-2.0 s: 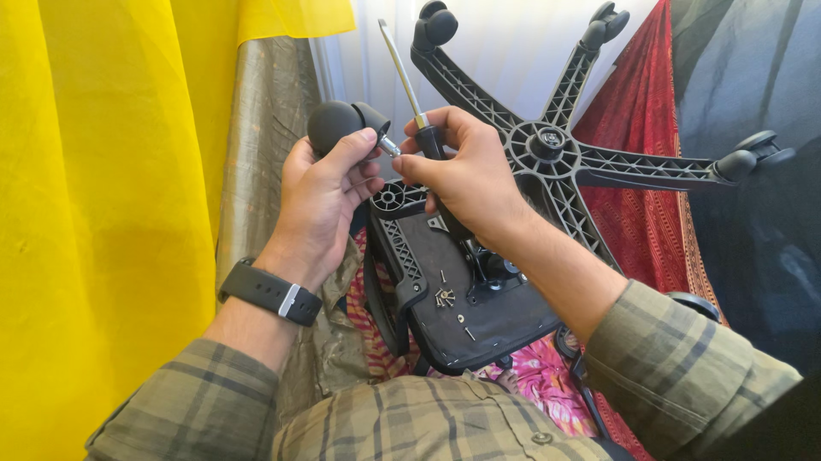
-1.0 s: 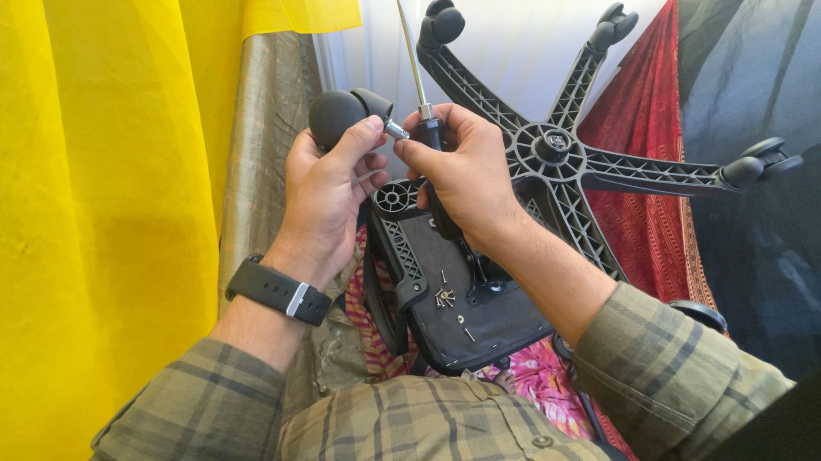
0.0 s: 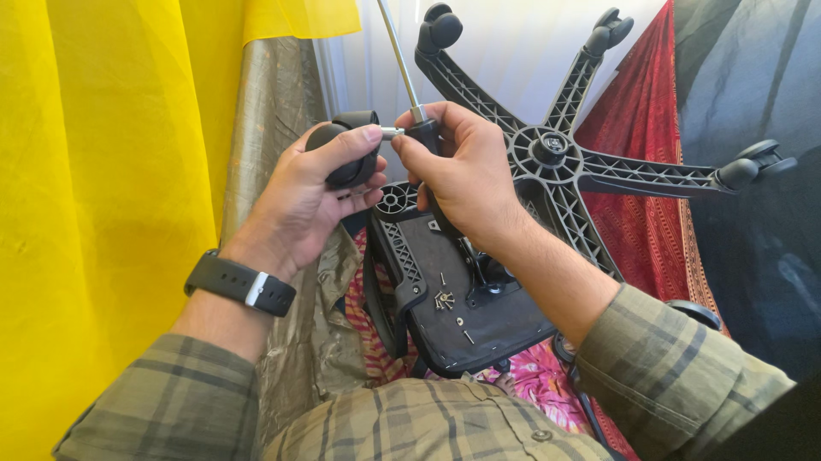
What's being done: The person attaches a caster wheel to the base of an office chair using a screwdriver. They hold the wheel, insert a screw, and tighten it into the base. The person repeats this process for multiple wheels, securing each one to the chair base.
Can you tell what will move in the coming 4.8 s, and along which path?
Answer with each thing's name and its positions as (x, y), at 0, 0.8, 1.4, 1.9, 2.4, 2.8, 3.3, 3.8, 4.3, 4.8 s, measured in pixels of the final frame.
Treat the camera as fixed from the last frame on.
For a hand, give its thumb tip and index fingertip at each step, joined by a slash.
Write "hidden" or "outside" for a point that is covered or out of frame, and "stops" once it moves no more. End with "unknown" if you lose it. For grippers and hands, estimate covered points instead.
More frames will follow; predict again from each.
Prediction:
black-handled screwdriver: (422, 128) (413, 130) (442, 131) (430, 143) (437, 150) (428, 161) (431, 167) (428, 176) (428, 189) (432, 187)
black caster wheel: (346, 149) (352, 155) (357, 157) (359, 161) (363, 177) (358, 168) (384, 170) (363, 187) (387, 187) (390, 184)
left hand: (365, 136)/(369, 140) (382, 154)/(369, 145) (385, 160)/(369, 147) (382, 162)/(374, 147) (394, 183)/(376, 167) (382, 182)/(364, 152) (397, 199)/(392, 131) (371, 189)/(372, 143) (384, 204)/(402, 134) (386, 157)/(389, 180)
right hand: (396, 141)/(400, 131) (390, 145)/(388, 144) (393, 145)/(394, 141) (392, 141)/(395, 170) (399, 164)/(398, 168) (397, 172)/(397, 176) (377, 142)/(396, 177) (401, 191)/(398, 192) (387, 171)/(388, 194) (402, 161)/(401, 195)

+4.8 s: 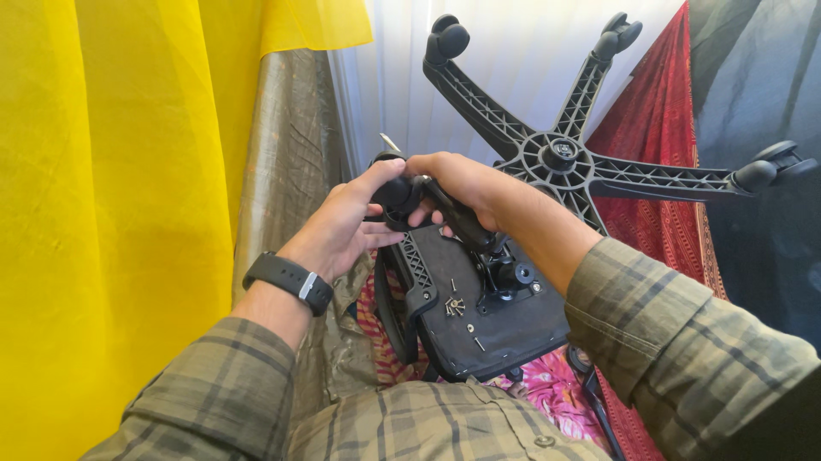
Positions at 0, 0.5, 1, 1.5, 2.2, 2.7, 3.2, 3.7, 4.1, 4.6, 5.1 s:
black-handled screwdriver: (436, 192) (444, 202) (439, 199) (468, 212) (450, 210) (453, 181) (449, 168) (473, 186) (433, 175) (448, 191) (431, 185)
black caster wheel: (395, 190) (394, 200) (399, 208) (401, 209) (394, 206) (396, 176) (411, 191) (425, 208) (426, 214) (416, 206) (400, 199)
black five-legged chair base: (558, 156) (559, 160) (557, 156) (560, 157) (561, 159) (556, 149) (549, 150) (540, 156) (524, 156) (530, 140) (521, 136)
left hand: (390, 164)/(394, 186) (391, 174)/(404, 189) (406, 187)/(420, 195) (410, 192)/(418, 202) (400, 188)/(406, 194) (418, 188)/(420, 184) (414, 203)/(427, 192) (404, 197)/(410, 217) (402, 194)/(417, 208) (391, 184)/(411, 206) (379, 174)/(401, 190)
right hand: (407, 167)/(406, 200) (407, 183)/(411, 211) (416, 188)/(415, 209) (422, 203)/(439, 219) (414, 205)/(415, 216) (426, 180)/(418, 180) (415, 188)/(417, 182) (436, 200)/(442, 206) (411, 199)/(417, 200) (408, 183)/(414, 211) (392, 174)/(397, 198)

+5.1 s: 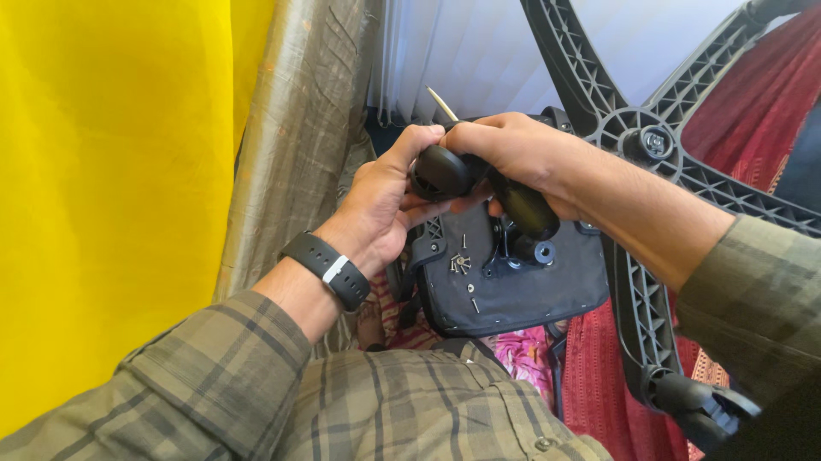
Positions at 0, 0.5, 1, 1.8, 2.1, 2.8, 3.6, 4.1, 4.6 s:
black-handled screwdriver: (488, 164) (495, 149) (508, 158) (500, 147) (489, 146) (468, 200) (444, 160) (445, 175) (492, 131)
black caster wheel: (444, 169) (451, 167) (462, 179) (453, 177) (445, 181) (430, 183) hidden hidden (469, 199)
black five-legged chair base: (645, 146) (636, 153) (630, 166) (633, 148) (636, 154) (645, 168) (680, 168) stops
left hand: (429, 133)/(445, 155) (432, 133)/(449, 151) (442, 133)/(468, 152) (435, 139)/(448, 163) (427, 140)/(446, 166) (411, 129)/(441, 159) (394, 144)/(418, 170) (387, 143)/(409, 168) (387, 143)/(404, 163)
right hand: (445, 138)/(439, 165) (452, 132)/(446, 151) (477, 157)/(468, 164) (455, 153)/(458, 156) (437, 154)/(458, 167) (440, 218)/(467, 160) (409, 205)/(443, 181) (391, 196)/(439, 89) (437, 176)/(460, 73)

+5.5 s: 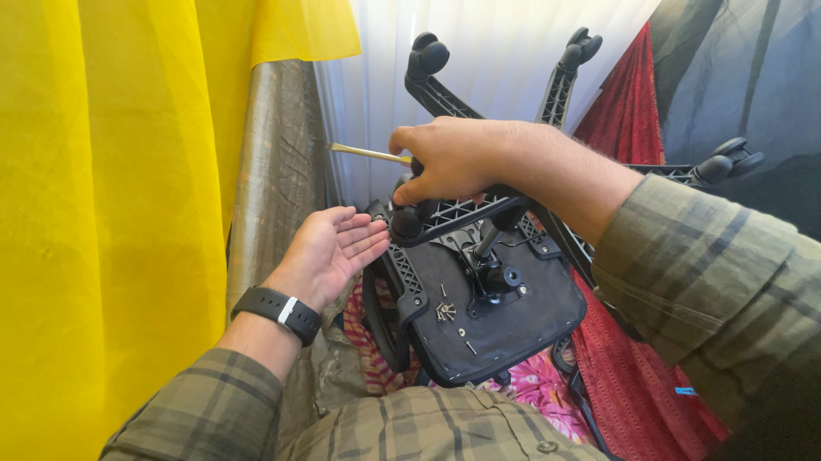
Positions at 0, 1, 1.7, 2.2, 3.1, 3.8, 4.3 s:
black-handled screwdriver: (418, 164) (449, 102) (598, 223) (582, 234) (448, 230) (438, 261) (438, 262)
black caster wheel: (410, 215) (390, 195) (408, 207) (375, 173) (388, 192) (380, 173) (380, 172)
left hand: (348, 209)/(365, 218) (340, 207)/(357, 219) (426, 218)/(384, 192) (367, 183)/(341, 172) (404, 218)/(382, 173) (389, 198)/(365, 166) (400, 201)/(359, 163)
right hand: (396, 206)/(400, 151) (416, 134)/(439, 120) (564, 219)/(572, 224) (548, 239)/(572, 250) (440, 237)/(436, 219) (426, 269)/(430, 247) (431, 269)/(430, 257)

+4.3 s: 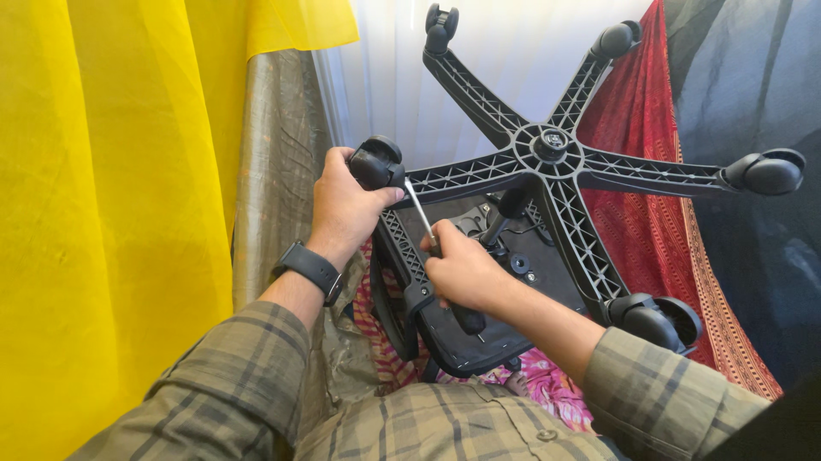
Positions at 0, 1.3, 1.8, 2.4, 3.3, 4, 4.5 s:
black-handled screwdriver: (437, 254) (440, 193) (443, 208) (446, 214) (550, 231) (481, 208) (458, 202)
black caster wheel: (377, 164) (386, 162) (396, 163) (393, 163) (421, 38) stops
black caster wheel: (657, 323) (657, 323) (657, 323) (657, 323) (657, 323) (657, 323) (422, 222)
left hand: (397, 193)/(355, 155) (388, 176)/(377, 194) (388, 166)/(400, 193) (384, 176)/(399, 191) (378, 161)/(364, 153) (407, 178)/(411, 188) (441, 244)/(430, 213)
right hand: (430, 261)/(429, 248) (396, 167)/(411, 187) (398, 168)/(398, 201) (399, 176)/(398, 198) (515, 238)/(558, 254) (449, 219)/(451, 221) (445, 234)/(432, 212)

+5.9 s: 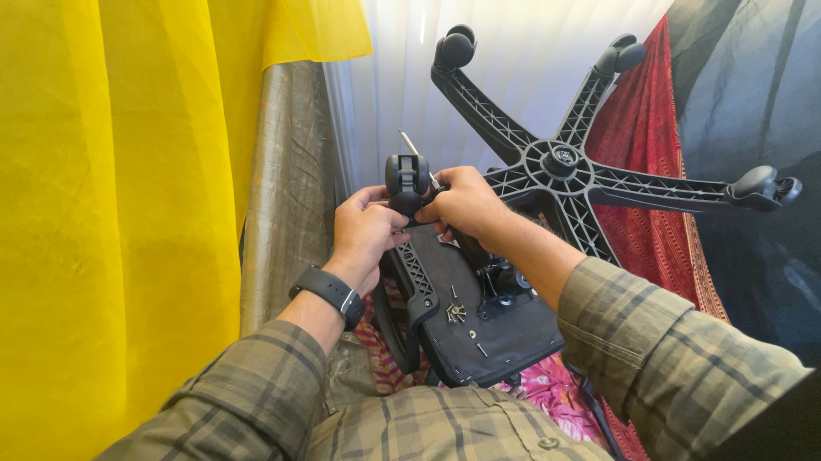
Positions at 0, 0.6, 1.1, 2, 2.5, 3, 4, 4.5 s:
black-handled screwdriver: (444, 199) (506, 205) (552, 226) (468, 208) (463, 213) (456, 218) (455, 208) (475, 204)
black caster wheel: (407, 181) (445, 48) stops
black caster wheel: (778, 223) (778, 223) (778, 223) (394, 198) (413, 184) (407, 180) (405, 179) (401, 169)
left hand: (402, 218)/(398, 191) (357, 180)/(365, 201) (452, 227)/(448, 251) (409, 223)/(389, 180) (408, 218)/(398, 191) (406, 213)/(394, 194) (403, 217)/(390, 201) (389, 204)/(388, 199)
right hand: (420, 214)/(421, 203) (477, 217)/(497, 219) (506, 229)/(552, 241) (426, 211)/(452, 220) (420, 215)/(445, 227) (411, 212)/(434, 223) (425, 198)/(433, 203) (445, 193)/(441, 198)

